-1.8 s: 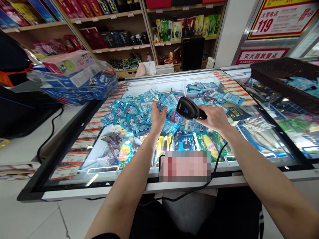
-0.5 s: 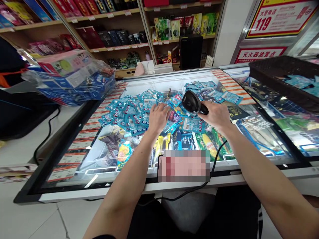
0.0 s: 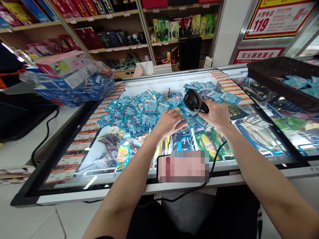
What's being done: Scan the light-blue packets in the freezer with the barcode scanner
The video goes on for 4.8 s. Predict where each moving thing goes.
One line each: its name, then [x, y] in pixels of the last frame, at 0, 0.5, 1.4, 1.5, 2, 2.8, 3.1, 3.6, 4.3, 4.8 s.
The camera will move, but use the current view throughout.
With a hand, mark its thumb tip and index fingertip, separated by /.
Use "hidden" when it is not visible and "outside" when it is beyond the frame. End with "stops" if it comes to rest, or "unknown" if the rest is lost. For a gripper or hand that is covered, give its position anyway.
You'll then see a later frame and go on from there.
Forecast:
black barcode scanner: [195, 102] [195, 103] [188, 109] [188, 109] [187, 111] [184, 112] [184, 113] [188, 107] [205, 91] [208, 96]
light-blue packet: [192, 122] [180, 121] [168, 110] [169, 110] [166, 107] [166, 105] [167, 105] [164, 103] [155, 107] hidden
left hand: [186, 125]/[186, 122] [185, 128]/[183, 116] [162, 108]/[166, 104] [162, 108]/[165, 104] [160, 107]/[160, 104] [161, 107]/[161, 104] [162, 107]/[162, 104] [158, 106]/[159, 101] [161, 110]/[158, 105] [167, 111]/[170, 106]
right hand: [199, 110]/[203, 103] [199, 111]/[202, 104] [194, 116]/[194, 109] [194, 116]/[194, 109] [194, 117]/[193, 110] [191, 120]/[190, 111] [190, 120]/[190, 111] [194, 115]/[194, 104] [205, 102]/[211, 96] [209, 104]/[214, 102]

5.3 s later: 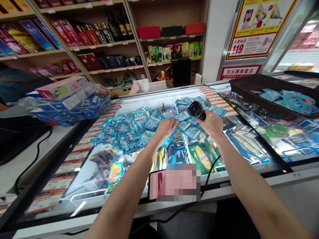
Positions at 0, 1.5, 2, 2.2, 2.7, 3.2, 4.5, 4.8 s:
black barcode scanner: [197, 111] [179, 126] [178, 127] [179, 127] [184, 121] [188, 117] stops
light-blue packet: [182, 125] [164, 119] [164, 120] [164, 120] [159, 120] [156, 123] hidden hidden
left hand: [178, 122]/[178, 123] [161, 125]/[161, 118] [161, 124]/[161, 117] [161, 124]/[160, 117] [155, 124]/[154, 115] [166, 130]/[166, 128] [174, 134]/[173, 124] [174, 136]/[172, 125]
right hand: [198, 117]/[203, 115] [186, 131]/[186, 126] [186, 131]/[185, 126] [186, 132]/[185, 126] [189, 127]/[191, 121] [192, 124]/[196, 120] stops

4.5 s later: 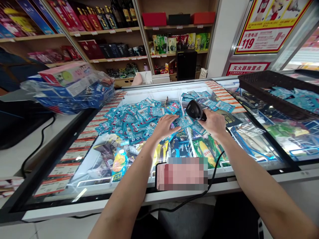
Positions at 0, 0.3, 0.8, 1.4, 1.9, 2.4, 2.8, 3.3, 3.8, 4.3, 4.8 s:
black barcode scanner: [196, 111] [196, 110] [194, 112] [187, 119] [187, 118] [193, 113] [196, 111] [201, 107] [204, 105] [205, 104] [201, 106]
light-blue packet: [185, 122] [183, 122] [178, 119] [171, 111] [172, 111] [170, 110] [167, 113] [164, 111] hidden hidden hidden
light-blue packet: hidden hidden hidden hidden hidden hidden hidden hidden [191, 113] [186, 116] [179, 120]
left hand: [181, 127]/[180, 117] [181, 129]/[179, 117] [179, 127]/[173, 117] [169, 117]/[167, 110] [169, 117]/[167, 110] [168, 117]/[164, 107] [173, 120]/[173, 119] [168, 119]/[173, 115] [176, 121]/[183, 114] [183, 120]/[187, 120] [180, 117]/[176, 109]
right hand: [199, 118]/[203, 115] [200, 118]/[204, 114] [199, 119]/[202, 115] [194, 124]/[195, 119] [194, 124]/[195, 119] [197, 120]/[200, 115] [200, 118]/[204, 114] [204, 115]/[208, 111] [206, 113]/[211, 111] [207, 112]/[212, 110] [204, 114]/[208, 111]

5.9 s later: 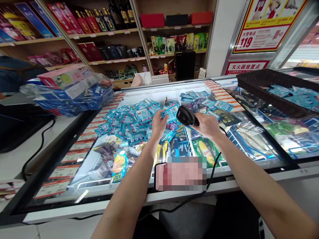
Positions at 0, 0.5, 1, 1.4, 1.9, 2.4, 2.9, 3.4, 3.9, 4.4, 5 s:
black barcode scanner: [187, 117] [187, 117] [191, 112] [193, 112] [199, 106] [199, 107] [193, 111] [188, 117] stops
light-blue packet: [171, 113] [171, 113] [168, 112] [165, 112] [162, 111] [162, 111] [162, 111] hidden hidden hidden hidden
light-blue packet: hidden hidden hidden hidden [194, 124] [187, 121] [175, 114] [172, 113] stops
left hand: [168, 116]/[166, 111] [168, 115]/[166, 111] [163, 115]/[161, 110] [171, 120]/[174, 118] [183, 126]/[187, 119] [183, 125]/[181, 120] [175, 121]/[171, 109] [170, 120]/[170, 109] stops
right hand: [192, 123]/[194, 117] [191, 124]/[193, 117] [196, 119]/[199, 114] [197, 119]/[199, 114] [201, 115]/[206, 111] [201, 115]/[206, 111] [197, 119]/[201, 114] [194, 123]/[196, 118] stops

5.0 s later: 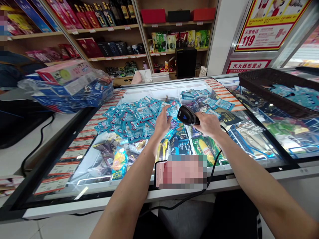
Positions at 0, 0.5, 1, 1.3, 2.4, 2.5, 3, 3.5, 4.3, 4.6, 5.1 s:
black barcode scanner: [187, 116] [189, 115] [189, 115] [195, 110] [245, 85] [245, 84] [238, 87] [229, 91] [223, 94] [232, 93] [214, 98]
light-blue packet: [172, 111] [173, 111] [168, 112] [163, 108] hidden hidden hidden hidden hidden hidden hidden
light-blue packet: [225, 105] [225, 105] [225, 105] [225, 105] [226, 102] [222, 105] [210, 111] [210, 111] hidden hidden hidden
light-blue packet: hidden hidden hidden hidden hidden hidden hidden hidden [222, 132] [222, 133] [183, 111]
bunch of light-blue packets: [191, 94] [191, 94] [191, 94] [191, 94] [191, 94] [191, 94] [192, 94] [192, 120] [192, 112] [192, 112] hidden
left hand: [171, 117]/[171, 107] [171, 117]/[168, 105] [175, 118]/[177, 117] [170, 116]/[169, 116] [227, 109]/[226, 101] [223, 110]/[221, 105] [206, 88]/[202, 84] [203, 107]/[204, 103] [215, 130]/[217, 119] [223, 138]/[224, 123] [182, 111]/[178, 107]
right hand: [193, 123]/[195, 117] [195, 121]/[196, 115] [195, 121]/[196, 115] [200, 117]/[202, 112] [241, 90]/[238, 96] [242, 90]/[239, 96] [235, 92]/[234, 98] [226, 96]/[227, 102] [220, 100]/[221, 105] [228, 98]/[226, 105] [211, 106]/[215, 107]

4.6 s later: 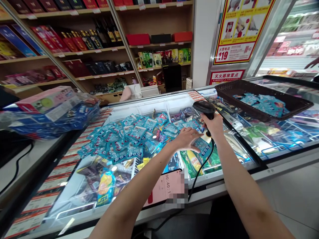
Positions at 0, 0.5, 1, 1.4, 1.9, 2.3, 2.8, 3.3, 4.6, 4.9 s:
black barcode scanner: [204, 110] [190, 115] [169, 126] [166, 134] [166, 138] [166, 138] [167, 138] [171, 132] [181, 124] [179, 125]
light-blue packet: [201, 146] [164, 129] [154, 130] [146, 130] [147, 131] [147, 132] [148, 131] [141, 132] hidden hidden
left hand: [202, 150]/[203, 136] [163, 129]/[160, 126] unknown
right hand: [202, 114]/[202, 119] [188, 122]/[193, 123] [174, 133]/[177, 128] [173, 139]/[173, 133] [172, 143]/[171, 137] [172, 143]/[172, 137] [173, 143]/[174, 136] [176, 139]/[178, 133] [183, 130]/[188, 127] [182, 132]/[187, 128]

